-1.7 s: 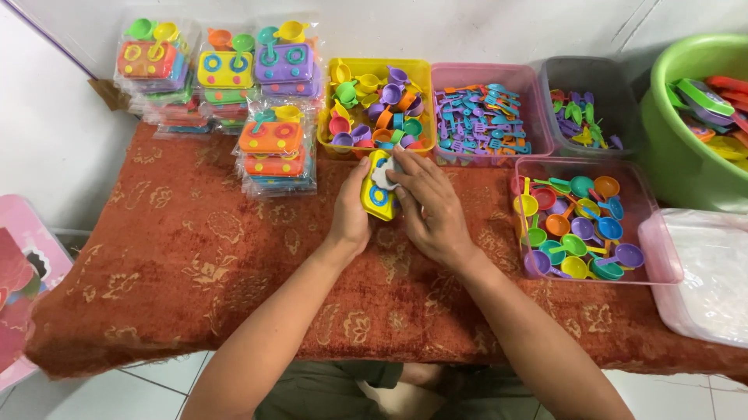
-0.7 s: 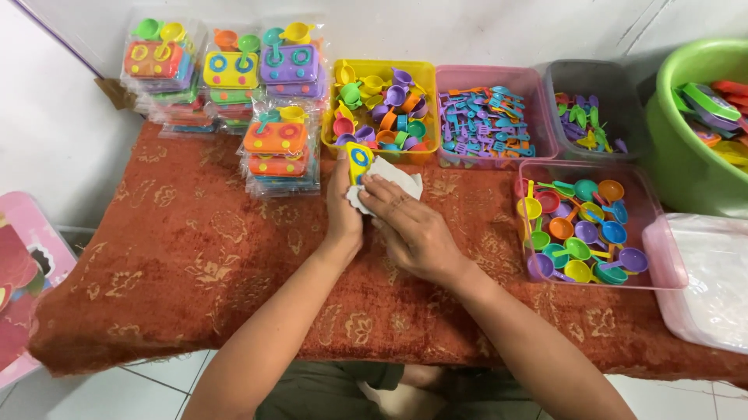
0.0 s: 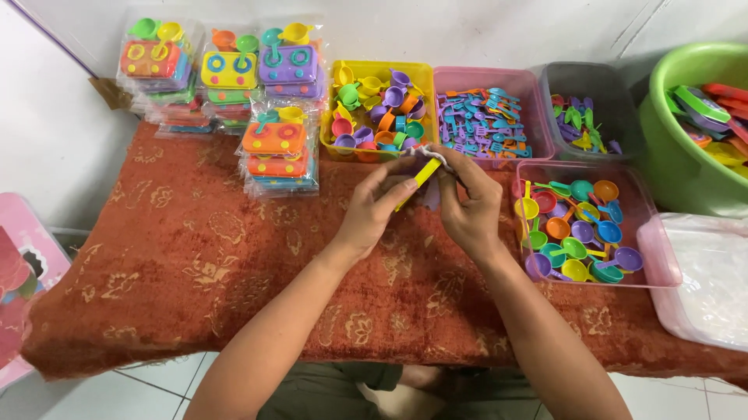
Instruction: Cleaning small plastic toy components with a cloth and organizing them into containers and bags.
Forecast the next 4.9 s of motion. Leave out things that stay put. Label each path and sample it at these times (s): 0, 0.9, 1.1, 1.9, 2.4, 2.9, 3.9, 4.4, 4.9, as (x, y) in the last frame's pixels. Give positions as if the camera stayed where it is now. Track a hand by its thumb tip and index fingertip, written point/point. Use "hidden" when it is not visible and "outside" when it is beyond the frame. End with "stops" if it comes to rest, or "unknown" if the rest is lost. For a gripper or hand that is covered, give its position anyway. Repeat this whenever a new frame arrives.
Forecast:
yellow toy stove: (417, 183) (397, 191) (401, 187) (410, 190) (411, 194) (405, 191) (393, 173) stops
white and purple cloth: (428, 173) (402, 168) (410, 171) (423, 172) (427, 173) (415, 178) (412, 174) (411, 179) (423, 181)
left hand: (420, 183)/(416, 156) (392, 183)/(403, 165) (399, 183)/(417, 163) (406, 184)/(421, 164) (408, 183)/(426, 177) (394, 181)/(412, 191) (384, 170)/(393, 148) (386, 171)/(397, 149) (389, 173)/(395, 143)
right hand: (443, 165)/(433, 142) (405, 192)/(402, 163) (412, 190)/(405, 173) (426, 178)/(417, 165) (429, 179)/(418, 168) (420, 188)/(402, 183) (415, 187)/(405, 172) (407, 199)/(392, 191) (407, 205)/(393, 198)

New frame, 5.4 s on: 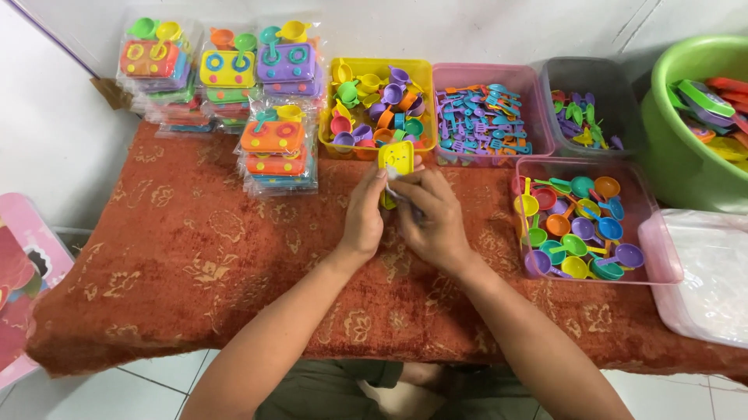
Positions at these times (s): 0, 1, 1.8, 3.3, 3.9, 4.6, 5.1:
yellow toy stove: (395, 171) (389, 174) (392, 177) (382, 174) stops
white and purple cloth: (401, 187) (433, 180) (409, 191) (417, 195) (410, 193) (420, 191) (419, 194)
left hand: (393, 169)/(400, 142) (379, 166)/(392, 146) (389, 169)/(398, 149) (366, 165)/(378, 139) (358, 165)/(372, 134) (363, 167)/(376, 136) (362, 166)/(370, 132)
right hand: (398, 193)/(388, 186) (439, 168)/(430, 158) (402, 195)/(397, 187) (390, 205)/(381, 204) (402, 197)/(389, 193) (393, 204)/(382, 199) (393, 204)/(391, 197)

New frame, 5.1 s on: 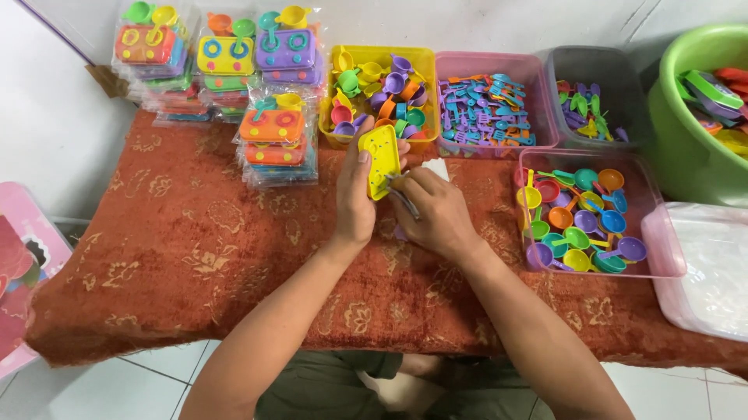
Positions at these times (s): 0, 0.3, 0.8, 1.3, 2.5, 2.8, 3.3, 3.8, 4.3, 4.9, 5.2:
yellow toy stove: (380, 162) (387, 156) (385, 168) (371, 165) (375, 170) (388, 179) (402, 176) (403, 173) (399, 185) (412, 165) (397, 169)
white and purple cloth: (421, 184) (404, 226) (400, 210) (397, 200) (402, 189) (406, 195) (410, 201) (415, 197) (419, 195) (426, 195) (416, 204)
left hand: (363, 155)/(372, 120) (395, 165)/(380, 115) (363, 154)/(388, 135) (342, 145)/(369, 124) (343, 147)/(377, 129) (369, 154)/(404, 141) (385, 171)/(413, 146) (392, 164)/(414, 145) (388, 158)/(415, 147) (418, 182)/(417, 141) (395, 164)/(406, 148)
right hand: (394, 194)/(392, 187) (384, 206)/(387, 202) (378, 204)/(373, 192) (397, 178)/(391, 174) (405, 178)/(407, 165) (404, 177)/(426, 140) (411, 176)/(423, 165) (415, 171)/(434, 154) (429, 168)/(437, 165) (428, 164)/(441, 161) (412, 174)/(425, 165)

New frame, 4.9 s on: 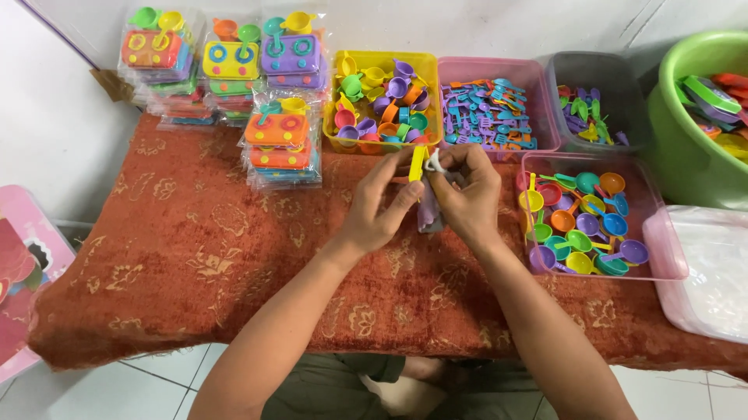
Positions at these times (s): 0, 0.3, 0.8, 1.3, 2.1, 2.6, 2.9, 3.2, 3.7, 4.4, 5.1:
yellow toy stove: (417, 168) (402, 172) (398, 173) (393, 171) (395, 176) (404, 176) (401, 176) (404, 179) (400, 186) (396, 171) (399, 174)
white and purple cloth: (430, 198) (420, 207) (426, 205) (440, 212) (415, 231) (414, 232) (412, 239) (414, 238) (415, 236) (408, 235) (409, 237)
left hand: (423, 185)/(422, 144) (401, 167)/(410, 151) (387, 158)/(404, 150) (381, 162)/(398, 150) (384, 160)/(401, 152) (398, 165)/(411, 166) (393, 162)/(407, 166) (395, 162)/(413, 170) (379, 162)/(406, 183) (379, 167)/(405, 146) (382, 182)/(400, 144)
right hand: (432, 167)/(445, 164) (416, 177)/(429, 168) (429, 171)/(438, 163) (446, 171)/(449, 164) (410, 185)/(411, 176) (413, 184)/(417, 172) (404, 193)/(404, 187) (410, 187)/(408, 182) (411, 186)/(408, 181) (401, 185)/(399, 179) (400, 187)/(401, 181)

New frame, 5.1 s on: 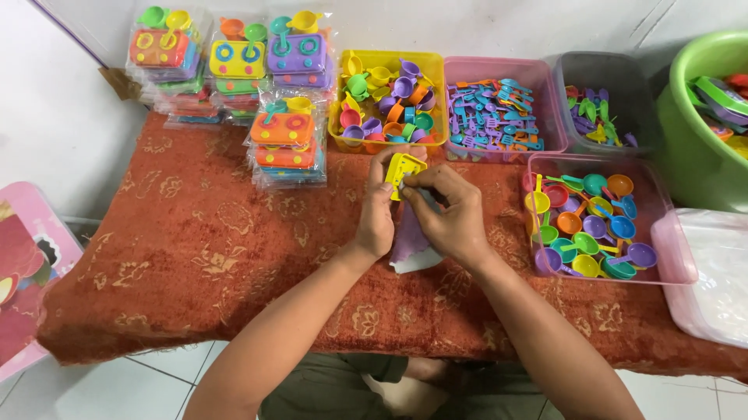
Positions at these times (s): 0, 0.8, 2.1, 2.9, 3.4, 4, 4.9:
yellow toy stove: (403, 175) (404, 176) (399, 180) (411, 190) (416, 204) (417, 202) (414, 193)
white and purple cloth: (413, 239) (412, 237) (442, 233) (439, 243) (445, 237) (449, 234) (450, 232)
left hand: (387, 183)/(405, 146) (388, 183)/(404, 145) (380, 164)/(399, 146) (403, 173)/(422, 168) (411, 177)/(428, 189) (427, 206)/(432, 159) (410, 182)/(435, 155)
right hand: (405, 188)/(405, 182) (405, 186)/(403, 180) (423, 178)/(433, 162) (414, 189)/(417, 181) (432, 180)/(430, 172) (434, 176)/(434, 172) (435, 174)/(437, 166)

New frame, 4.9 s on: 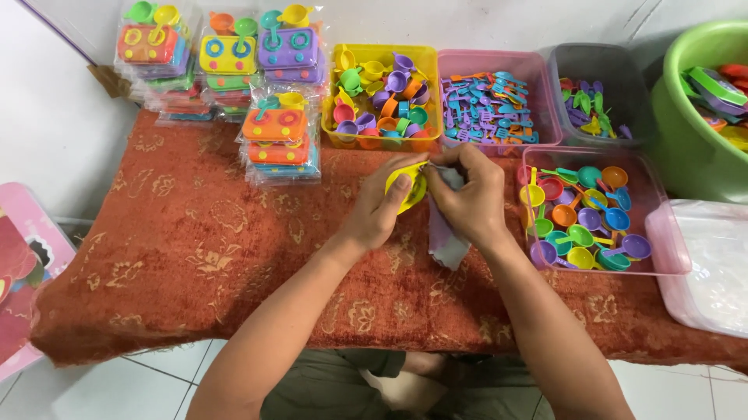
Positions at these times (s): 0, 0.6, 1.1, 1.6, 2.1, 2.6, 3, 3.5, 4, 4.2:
white and purple cloth: (445, 226) (438, 224) (441, 234) (438, 235) (436, 235) (436, 235) (436, 228) (438, 231) stops
left hand: (404, 176)/(429, 149) (380, 151)/(424, 155) (383, 157)/(413, 170) (390, 157)/(418, 163) (402, 157)/(408, 210) (395, 169)/(415, 196) (386, 154)/(416, 157) (383, 168)/(413, 170) (391, 163)/(426, 146) (393, 170)/(424, 143)
right hand: (429, 168)/(432, 159) (415, 169)/(416, 161) (414, 180)/(406, 179) (416, 174)/(411, 171) (418, 176)/(412, 175) (414, 178)/(404, 177) (417, 172)/(408, 168) (423, 175)/(420, 170) (407, 184)/(407, 177) (413, 177)/(413, 170)

